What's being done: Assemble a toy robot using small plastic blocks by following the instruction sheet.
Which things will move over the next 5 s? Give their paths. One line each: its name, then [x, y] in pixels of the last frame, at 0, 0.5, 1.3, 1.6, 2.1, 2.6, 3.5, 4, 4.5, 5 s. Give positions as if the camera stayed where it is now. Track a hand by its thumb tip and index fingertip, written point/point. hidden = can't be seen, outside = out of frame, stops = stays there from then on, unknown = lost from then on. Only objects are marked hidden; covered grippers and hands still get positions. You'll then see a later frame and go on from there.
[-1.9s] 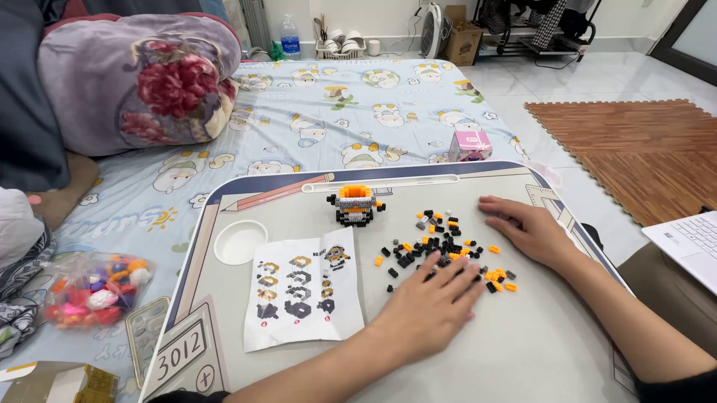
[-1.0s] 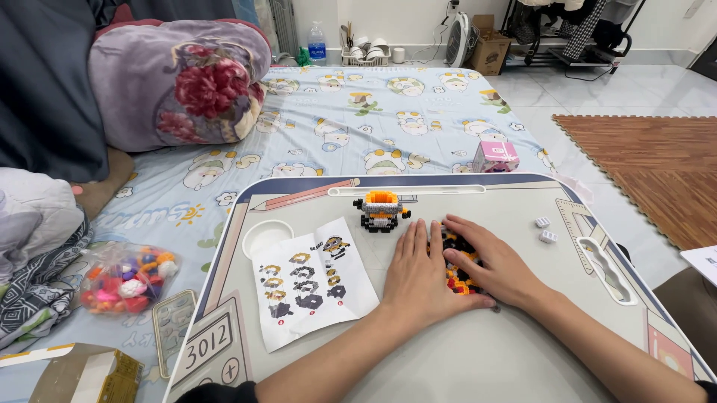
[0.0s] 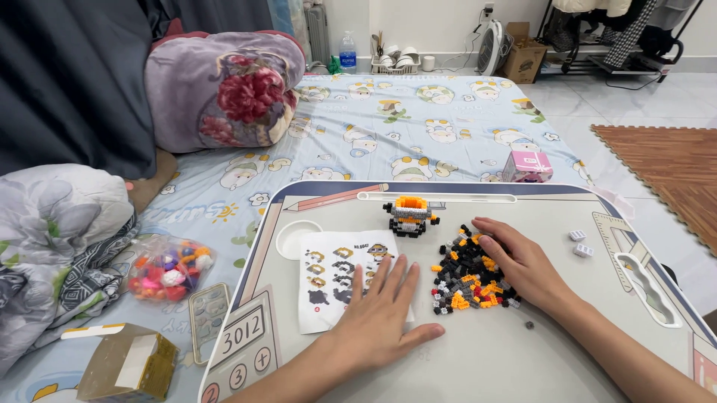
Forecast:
paper instruction sheet: [347, 280] [352, 278] [365, 300] stops
left hand: [443, 325]/[416, 265] [455, 323]/[460, 292] [541, 384]/[537, 395] [541, 378]/[528, 395] [507, 350]/[503, 348] [490, 348]/[474, 311] [479, 319]/[493, 305] [433, 267]/[443, 281] [451, 263]/[454, 263] [452, 242]/[458, 235]
right hand: [483, 238]/[471, 224] [470, 289]/[456, 280] [356, 327]/[349, 274] [360, 326]/[352, 275] [462, 281]/[449, 275] [457, 284]/[446, 287] [485, 289]/[455, 278] [493, 365]/[481, 347] [481, 293]/[474, 302] [478, 292]/[471, 303]

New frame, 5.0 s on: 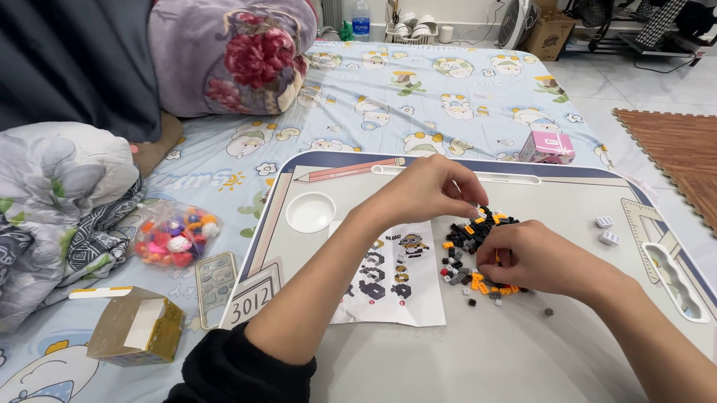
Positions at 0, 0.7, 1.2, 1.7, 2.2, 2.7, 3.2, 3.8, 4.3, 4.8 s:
small gray block assembly: [481, 210] [479, 212] [462, 203] [459, 203] [458, 205] [460, 208] [463, 205] [477, 211] [468, 211] [467, 208]
tiny black block: hidden hidden hidden hidden hidden hidden [470, 222] [483, 212] [478, 210] [473, 206]
left hand: [477, 216]/[483, 210] [475, 219]/[477, 210] [460, 211]/[468, 196] [457, 214]/[465, 199] [457, 217]/[464, 202] [457, 215]/[464, 200] [461, 210]/[466, 205] [477, 217]/[484, 207] [467, 223]/[468, 203] [466, 219]/[461, 203]
right hand: [496, 270]/[488, 281] [477, 278]/[472, 278] [535, 231]/[528, 227] [507, 250]/[498, 248] [495, 236]/[491, 231] [453, 240]/[452, 237] [475, 225]/[474, 225] [492, 217]/[484, 204] [487, 212]/[481, 201] [480, 206]/[469, 200]

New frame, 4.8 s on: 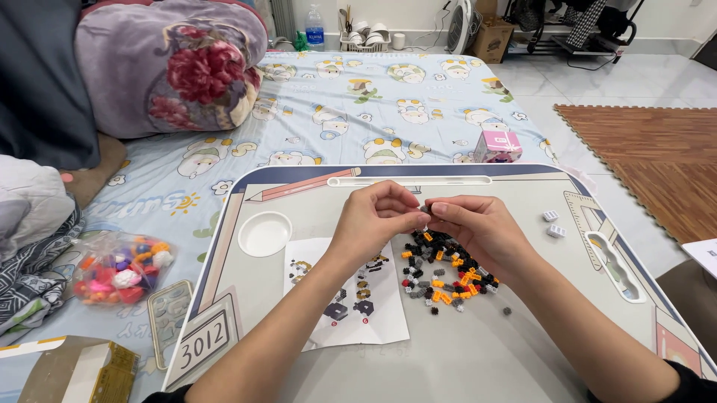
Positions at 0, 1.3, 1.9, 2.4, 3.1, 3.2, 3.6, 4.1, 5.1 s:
left hand: [423, 220]/[416, 205] [424, 217]/[417, 203] [424, 217]/[418, 204] [425, 217]/[418, 207] [421, 217]/[415, 213] [422, 218]/[416, 214] [427, 218]/[418, 209] [429, 231]/[428, 215] [435, 216]/[430, 212]
right hand: [436, 206]/[425, 201] [439, 206]/[428, 200] [436, 205]/[428, 201] [434, 207]/[431, 201] [432, 206]/[430, 201] [431, 207]/[429, 202] [435, 204]/[428, 202] [449, 204]/[439, 200] [441, 203]/[427, 197]

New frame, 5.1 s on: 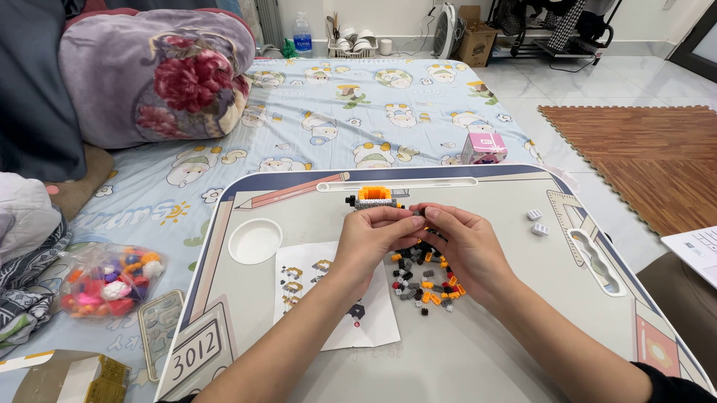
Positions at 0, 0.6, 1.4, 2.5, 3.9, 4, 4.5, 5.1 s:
small gray block assembly: [419, 216] [422, 216] [422, 214] [422, 215] [395, 213] [395, 213] [394, 213] [406, 224]
tiny black block: [422, 213] [424, 211] [424, 211] [426, 211] [399, 212] [399, 212] [398, 213] [408, 222]
left hand: [423, 221]/[419, 217] [426, 222]/[420, 215] [426, 221]/[419, 215] [426, 221]/[418, 216] [394, 215]/[395, 212] [392, 215]/[393, 211] [393, 215]/[395, 205] [407, 239]/[407, 218]
right hand: [428, 208]/[415, 202] [428, 207]/[419, 201] [429, 206]/[422, 200] [429, 206]/[421, 200] [421, 268]/[415, 264] [411, 280]/[407, 279] [419, 269]/[419, 265] [425, 222]/[415, 216]

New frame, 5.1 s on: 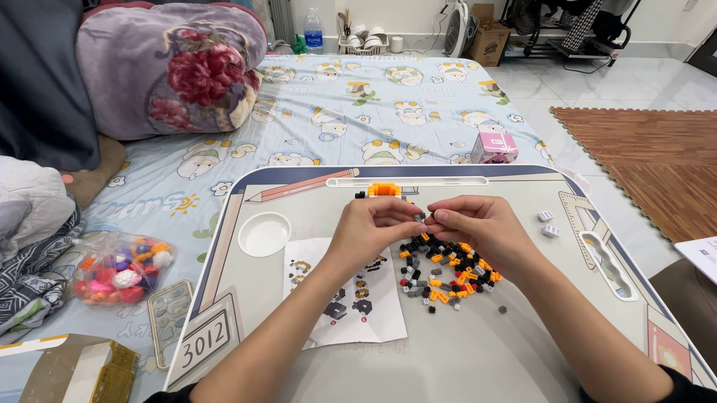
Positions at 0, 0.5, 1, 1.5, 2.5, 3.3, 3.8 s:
right hand: [438, 215]/[428, 209] [433, 214]/[421, 210] [436, 211]/[422, 207] [437, 210]/[422, 206] [439, 208]/[429, 206] [427, 228]/[426, 218] [430, 222]/[425, 211]

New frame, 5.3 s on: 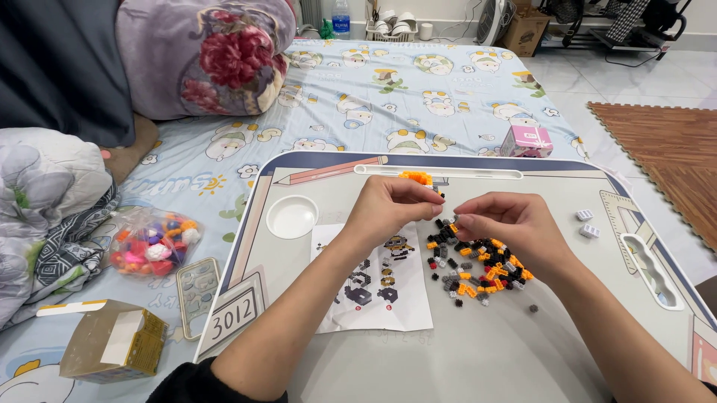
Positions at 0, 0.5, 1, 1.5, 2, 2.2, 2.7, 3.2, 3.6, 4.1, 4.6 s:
small gray block assembly: [441, 197] [444, 208] [450, 207] [451, 208] [452, 207] [452, 207] [454, 206] [455, 205] [448, 204] [455, 206] [458, 205]
tiny white block: [456, 217] [454, 211] [457, 207] hidden hidden hidden hidden [461, 202] [454, 206] [460, 205] [462, 205]
left hand: [438, 210]/[442, 196] [444, 215]/[446, 195] [448, 220]/[446, 201] [450, 221]/[446, 201] [453, 220]/[448, 202] [455, 219]/[449, 201] [454, 220]/[451, 204] [454, 218]/[452, 201] [450, 212]/[446, 198] [456, 215]/[452, 199] [455, 219]/[455, 202]
right hand: [463, 224]/[457, 215] [461, 216]/[455, 205] [464, 204]/[455, 203] [462, 204]/[455, 205] [461, 205]/[455, 205] [458, 206]/[456, 204] [460, 205]/[457, 201] [465, 203]/[460, 202] [464, 202]/[459, 196] [464, 210]/[459, 196] [468, 206]/[458, 201]

